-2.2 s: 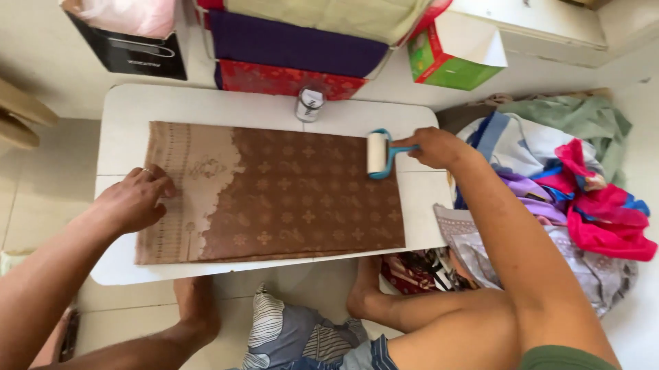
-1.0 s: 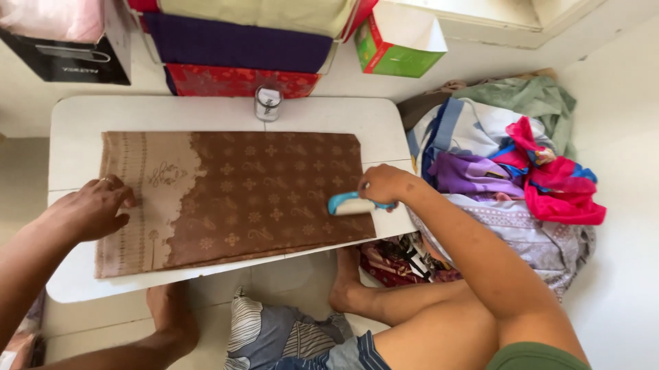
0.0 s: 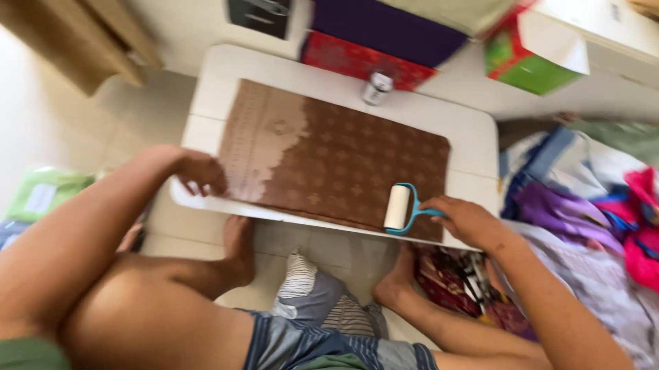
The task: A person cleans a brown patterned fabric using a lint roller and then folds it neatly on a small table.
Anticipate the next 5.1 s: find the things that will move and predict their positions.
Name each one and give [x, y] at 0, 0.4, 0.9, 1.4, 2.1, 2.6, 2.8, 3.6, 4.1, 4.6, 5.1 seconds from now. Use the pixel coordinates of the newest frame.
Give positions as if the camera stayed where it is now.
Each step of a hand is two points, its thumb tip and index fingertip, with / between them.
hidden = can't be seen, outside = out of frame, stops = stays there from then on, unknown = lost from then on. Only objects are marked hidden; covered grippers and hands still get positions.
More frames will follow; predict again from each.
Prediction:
blue lint roller: [405, 209] [252, 182] [400, 175] [282, 138] [309, 121] [254, 83] [311, 122] [423, 204] [432, 181] [470, 165] [556, 65]
left hand: [221, 188]/[225, 185] [225, 146]/[234, 129] [212, 166]/[227, 145] [209, 140]/[222, 121] [215, 151]/[229, 143] [230, 164]/[240, 147] [233, 165]/[242, 147] [228, 156]/[235, 143] [233, 158]/[238, 146] [229, 154]/[236, 143] [225, 171]/[232, 159]
right hand: [434, 219]/[424, 206] [282, 190]/[270, 176] [427, 189]/[415, 174] [306, 144]/[297, 136] [333, 124]/[322, 119] [280, 93]/[268, 87] [338, 125]/[328, 119] [447, 208]/[448, 195] [441, 196]/[449, 180] [495, 186]/[495, 171] [571, 60]/[579, 61]

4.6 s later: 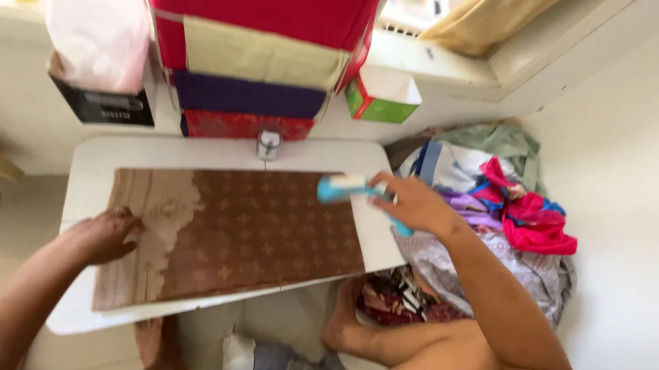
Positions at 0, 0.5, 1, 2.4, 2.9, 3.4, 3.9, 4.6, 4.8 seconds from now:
blue lint roller: [355, 190] [391, 98] [399, 98] stops
brown patterned fabric: [235, 234] [235, 234] [235, 234] [247, 217] [251, 232] [250, 240] [251, 229] stops
left hand: [131, 244]/[137, 230] [130, 264]/[136, 249] [113, 241]/[123, 202] [137, 227]/[151, 222] [139, 272]/[147, 271] [130, 290]/[144, 278] [155, 269]/[173, 245] [158, 264]/[172, 229] [140, 246]/[143, 217]
right hand: [378, 202]/[376, 189] [398, 93]/[405, 92] [346, 188]/[341, 176] [360, 205]/[352, 198] [367, 232]/[361, 227] [364, 254]/[357, 250] [335, 257]/[325, 227] [350, 175]/[349, 164] [388, 97]/[419, 79]

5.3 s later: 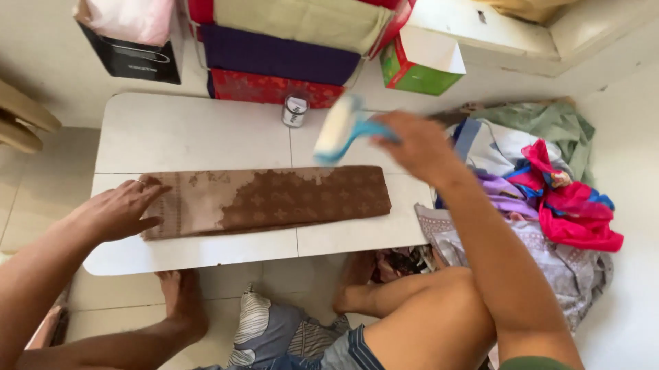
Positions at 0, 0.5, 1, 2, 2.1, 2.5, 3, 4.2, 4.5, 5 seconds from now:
blue lint roller: [345, 129] [395, 191] [369, 187] [379, 168] [357, 167] [294, 180] [172, 189] [150, 197] [233, 204] [382, 189]
left hand: [157, 219]/[168, 185] [166, 223]/[171, 195] [163, 217]/[166, 193] [144, 228]/[157, 186] [146, 221]/[159, 184] [138, 201]/[143, 183] [122, 182]/[124, 174] [111, 162]/[121, 146] [163, 211]/[173, 182] [173, 193]/[173, 187]
right hand: [379, 137]/[381, 118] [417, 192]/[407, 179] [397, 191]/[386, 178] [394, 174]/[387, 163] [380, 175]/[370, 161] [308, 181]/[300, 168] [188, 188]/[179, 174] [170, 197]/[160, 181] [254, 208]/[244, 194] [407, 194]/[399, 184]

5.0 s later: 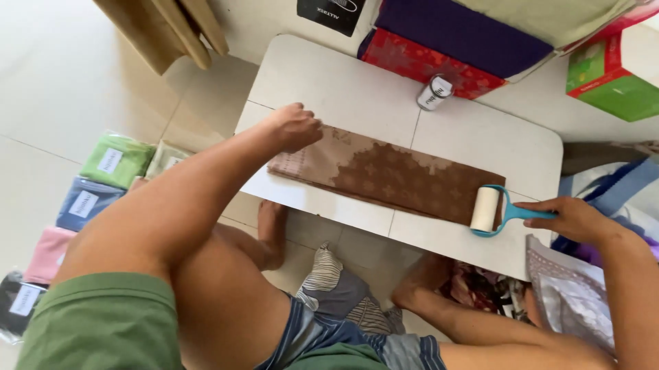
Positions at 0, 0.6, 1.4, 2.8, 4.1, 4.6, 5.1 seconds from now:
blue lint roller: [493, 211] [517, 226] [482, 209] [289, 130] [478, 215] [456, 206] [290, 172]
left hand: [303, 140]/[305, 136] [297, 162]/[310, 146] [294, 159]/[303, 145] [271, 114]/[275, 97] [282, 169]/[285, 169] [268, 173]/[275, 174] [263, 138]/[272, 131]
right hand: [527, 228]/[520, 213] [547, 242]/[543, 225] [507, 217]/[511, 217] [317, 143]/[299, 118] [524, 232]/[498, 209] [495, 222]/[471, 200] [314, 185]/[298, 164]

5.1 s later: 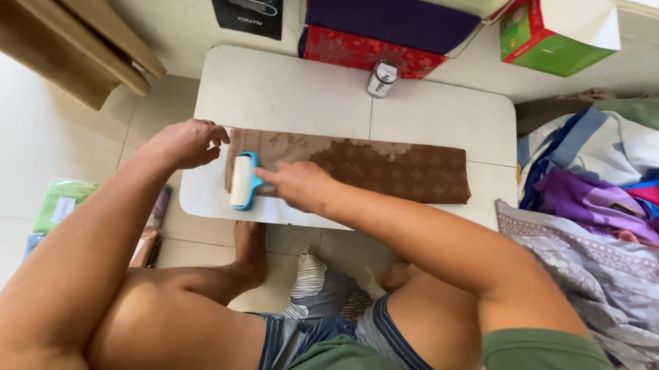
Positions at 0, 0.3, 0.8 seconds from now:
blue lint roller: [248, 181] [266, 180] [443, 194]
left hand: [214, 152]/[223, 143] [226, 164]/[244, 137] [240, 165]/[245, 154]
right hand: [275, 189]/[255, 171] [292, 191]/[275, 174] [478, 207]/[455, 187]

